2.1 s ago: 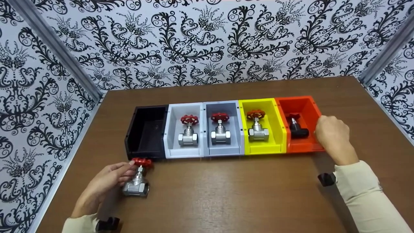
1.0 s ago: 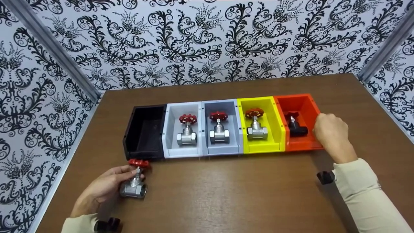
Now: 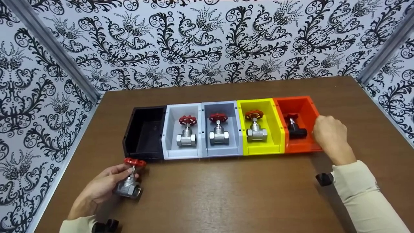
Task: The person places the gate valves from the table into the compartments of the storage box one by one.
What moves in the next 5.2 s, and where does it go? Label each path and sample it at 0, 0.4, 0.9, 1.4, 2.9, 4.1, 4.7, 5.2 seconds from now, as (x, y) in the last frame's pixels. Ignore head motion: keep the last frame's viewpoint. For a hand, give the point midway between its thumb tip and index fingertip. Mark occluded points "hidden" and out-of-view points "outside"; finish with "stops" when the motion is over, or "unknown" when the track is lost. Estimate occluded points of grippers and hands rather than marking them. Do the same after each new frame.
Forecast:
silver gate valve with red handwheel: (131, 179) (131, 179) (130, 180) (130, 178) (133, 174) (136, 162) (137, 157) (136, 151)
left hand: (136, 171) (138, 171) (138, 174) (138, 172) (138, 168) (141, 156) (142, 151) (141, 146)

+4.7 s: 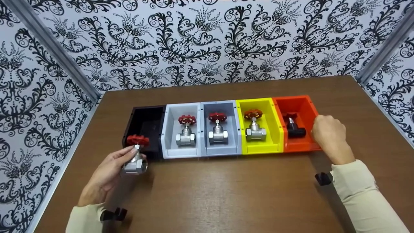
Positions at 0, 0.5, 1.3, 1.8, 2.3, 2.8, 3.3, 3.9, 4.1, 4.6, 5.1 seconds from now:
silver gate valve with red handwheel: (136, 156) (135, 150) (140, 141) (142, 138) (144, 136) (147, 135) (148, 133) stops
left hand: (141, 150) (140, 145) (144, 137) (146, 133) (148, 131) (150, 129) (151, 127) stops

